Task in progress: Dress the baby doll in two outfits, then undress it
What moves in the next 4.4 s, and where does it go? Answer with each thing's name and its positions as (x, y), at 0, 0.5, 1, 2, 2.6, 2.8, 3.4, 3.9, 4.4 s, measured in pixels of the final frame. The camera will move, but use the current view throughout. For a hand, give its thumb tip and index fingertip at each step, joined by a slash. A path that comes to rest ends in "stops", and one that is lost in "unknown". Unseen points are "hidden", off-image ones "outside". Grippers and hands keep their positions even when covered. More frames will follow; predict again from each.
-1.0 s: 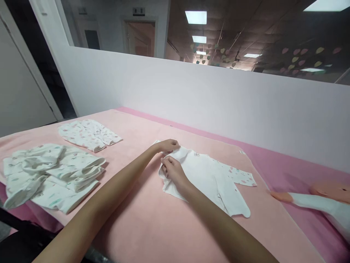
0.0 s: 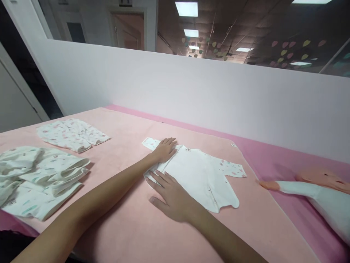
left hand: (177, 149)/(179, 143) (180, 154)/(180, 144) (184, 158)/(182, 146) (174, 169)/(175, 155) (167, 181)/(171, 164) (165, 177)/(169, 162) (155, 167)/(153, 154) (148, 162)/(142, 160) (145, 161)/(141, 160)
right hand: (151, 197)/(146, 177) (177, 169)/(172, 160) (200, 163)/(201, 153) (204, 174)/(203, 161) (210, 201)/(207, 178) (210, 206)/(210, 179) (226, 194)/(224, 177) (231, 190)/(228, 178) (240, 186)/(236, 178)

